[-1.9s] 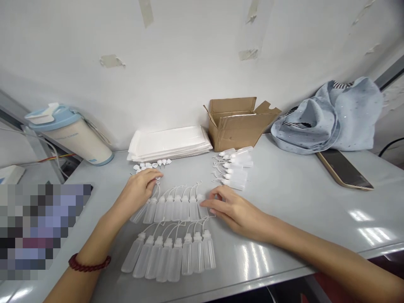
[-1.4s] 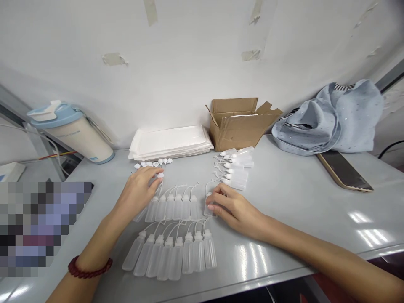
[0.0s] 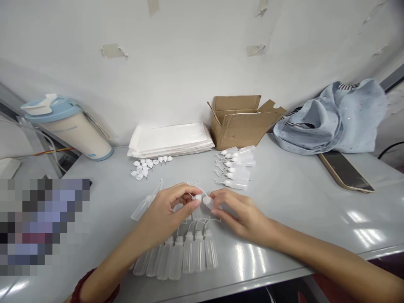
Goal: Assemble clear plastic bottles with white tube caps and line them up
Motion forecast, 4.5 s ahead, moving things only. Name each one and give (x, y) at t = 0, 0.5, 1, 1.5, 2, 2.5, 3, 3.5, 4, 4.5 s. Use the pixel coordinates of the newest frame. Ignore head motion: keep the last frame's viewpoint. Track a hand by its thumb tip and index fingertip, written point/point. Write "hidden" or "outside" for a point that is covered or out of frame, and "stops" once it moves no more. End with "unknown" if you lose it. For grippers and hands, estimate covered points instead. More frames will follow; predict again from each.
clear plastic bottle: (211, 203) (214, 205) (215, 207) (217, 205) (218, 205) (219, 205) (219, 205) (219, 208) (218, 213) (237, 173)
white needle-tip cap: (198, 198) (204, 202) (204, 204) (204, 204) (206, 205) (206, 208) (207, 208) (207, 210) (209, 217) (222, 172)
left hand: (200, 201)/(203, 198) (204, 201)/(208, 210) (206, 203)/(207, 214) (206, 208)/(208, 211) (205, 209)/(205, 218) (208, 205)/(205, 229) (206, 212)/(207, 217) (208, 213)/(200, 231) (209, 221)/(207, 229) (151, 174)/(153, 174)
right hand: (217, 210)/(213, 211) (218, 211)/(206, 201) (217, 206)/(217, 202) (217, 206)/(214, 201) (223, 207)/(215, 205) (225, 209)/(218, 200) (223, 203)/(215, 209) (224, 210)/(214, 207) (221, 208)/(217, 218) (236, 175)/(231, 173)

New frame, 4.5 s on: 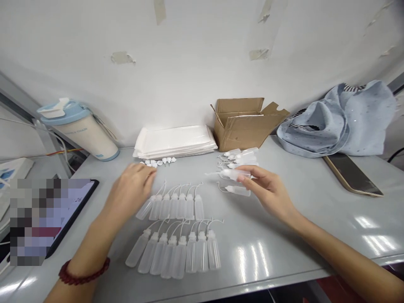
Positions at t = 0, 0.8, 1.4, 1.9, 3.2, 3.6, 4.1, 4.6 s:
clear plastic bottle: (213, 252) (213, 252) (213, 252) (214, 249) (222, 220) (224, 214) (228, 217) (227, 217)
white needle-tip cap: (225, 173) (233, 167) (232, 167) (232, 167) hidden hidden hidden hidden
white needle-tip cap: hidden (152, 176) (171, 178) (181, 182) (210, 212) (211, 211) stops
left hand: (154, 175)/(157, 174) (153, 175)/(154, 175) (173, 179)/(168, 178) (183, 185)/(180, 180) (212, 213)/(215, 212) (210, 211)/(217, 218) (214, 212)/(217, 223) (210, 218)/(217, 218)
right hand: (238, 177)/(234, 175) (242, 173)/(237, 167) (215, 245)/(236, 256) (213, 250)/(238, 256) (219, 220)/(225, 232) (220, 204)/(225, 227) (221, 204)/(226, 231) (221, 204)/(227, 231)

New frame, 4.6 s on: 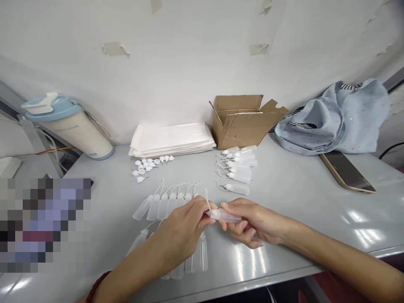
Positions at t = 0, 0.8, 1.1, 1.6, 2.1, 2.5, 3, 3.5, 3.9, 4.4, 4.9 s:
clear plastic bottle: (227, 216) (222, 211) (221, 211) (223, 213) (224, 217) (224, 222) (224, 219) (223, 205) (249, 159) stops
white needle-tip cap: (211, 214) (208, 211) (208, 211) (211, 215) (213, 219) (211, 223) (213, 221) (213, 208) (237, 155) (237, 159) hidden
white needle-tip cap: hidden hidden hidden hidden hidden hidden hidden hidden hidden (144, 177) (160, 176)
left hand: (209, 217)/(216, 217) (213, 213)/(208, 221) (213, 213)/(210, 214) (214, 218)/(206, 226) (215, 221)/(200, 239) (215, 224)/(203, 238) (216, 224)/(205, 240) (207, 210)/(199, 207) (144, 176)/(143, 170) (141, 177)/(147, 178) (162, 178)/(164, 174)
right hand: (221, 203)/(227, 231) (224, 211)/(218, 216) (222, 206)/(217, 219) (224, 204)/(232, 226) (224, 201)/(239, 224) (219, 204)/(235, 225) (222, 202)/(233, 226) (226, 192)/(228, 207) (249, 160)/(251, 158) (248, 162)/(251, 160) (209, 241)/(195, 215)

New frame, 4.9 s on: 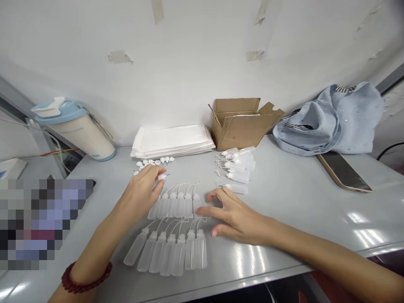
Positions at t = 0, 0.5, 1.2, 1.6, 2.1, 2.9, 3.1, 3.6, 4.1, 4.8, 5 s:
clear plastic bottle: (198, 205) (205, 203) (216, 190) (213, 200) (213, 206) (216, 210) (217, 209) (220, 211) stops
white needle-tip cap: (162, 177) (186, 184) (199, 204) (196, 193) (203, 201) (203, 204) (204, 205) (207, 207) (208, 207) (209, 212) (211, 214)
left hand: (163, 179)/(165, 174) (184, 188)/(189, 183) (195, 205)/(193, 209) (196, 193)/(183, 198) (198, 201)/(191, 211) (206, 205)/(207, 210) (207, 207)/(210, 208) (206, 210)/(211, 210) (209, 210)/(206, 217) (213, 215)/(202, 232) (215, 214)/(205, 240)
right hand: (208, 239)/(195, 214) (205, 221)/(199, 209) (218, 195)/(220, 195) (217, 203)/(222, 203) (218, 209)/(220, 210) (217, 206)/(223, 206) (218, 205)/(223, 204) (220, 203)/(223, 202) (216, 213)/(216, 209) (218, 215)/(218, 210) (222, 216)/(217, 209)

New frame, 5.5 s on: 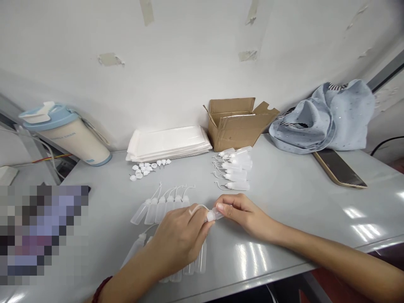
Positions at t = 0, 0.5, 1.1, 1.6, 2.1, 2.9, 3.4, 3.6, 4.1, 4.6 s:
clear plastic bottle: (217, 214) (218, 215) (217, 214) (219, 217) (234, 173) (237, 180) stops
clear plastic bottle: (201, 257) (201, 257) (201, 257) (201, 257) (201, 257) (201, 257) (203, 249) (209, 244) (219, 235) (228, 230)
white needle-tip cap: (210, 216) (208, 218) (209, 216) (210, 220) (222, 170) (227, 177) stops
white needle-tip cap: hidden hidden (134, 178) (134, 178) (134, 178) (130, 174) (145, 173) (149, 174) (161, 181) (179, 195)
left hand: (208, 220)/(203, 229) (209, 222)/(203, 234) (210, 220)/(199, 233) (209, 224)/(196, 242) (131, 171)/(130, 171) (134, 173)/(127, 178) (148, 174)/(142, 178) (150, 174)/(145, 179) (165, 180)/(159, 185) (185, 193)/(178, 201)
right hand: (215, 205)/(217, 220) (217, 217)/(210, 215) (216, 205)/(217, 218) (215, 205)/(229, 223) (231, 176)/(227, 172) (233, 182)/(230, 176) (210, 291)/(203, 263) (209, 273)/(214, 261) (216, 249)/(223, 243) (222, 231)/(235, 234)

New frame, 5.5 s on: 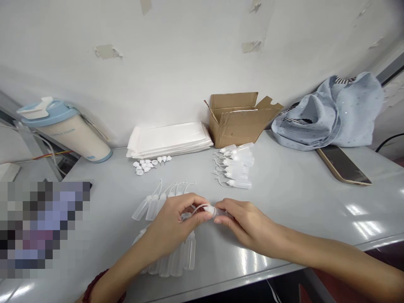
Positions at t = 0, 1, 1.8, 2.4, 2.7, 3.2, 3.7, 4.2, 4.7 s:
clear plastic bottle: (218, 213) (219, 213) (221, 204) (221, 204) (221, 208) (219, 207) (219, 213) (244, 152) (243, 149)
white needle-tip cap: (208, 209) (208, 210) (207, 206) (207, 207) (208, 209) (206, 211) (209, 217) (230, 151) (232, 147)
left hand: (211, 211)/(212, 213) (210, 207)/(208, 217) (209, 207)/(207, 222) (209, 214)/(209, 222) (209, 212)/(205, 232) (209, 215)/(203, 227) (210, 220)/(197, 236) (160, 176)/(163, 171) (146, 172)/(151, 170)
right hand: (216, 217)/(215, 218) (214, 216)/(211, 218) (224, 209)/(215, 199) (224, 204)/(215, 205) (226, 209)/(214, 205) (221, 203)/(213, 209) (221, 201)/(221, 218) (251, 151)/(245, 148) (245, 149)/(242, 143)

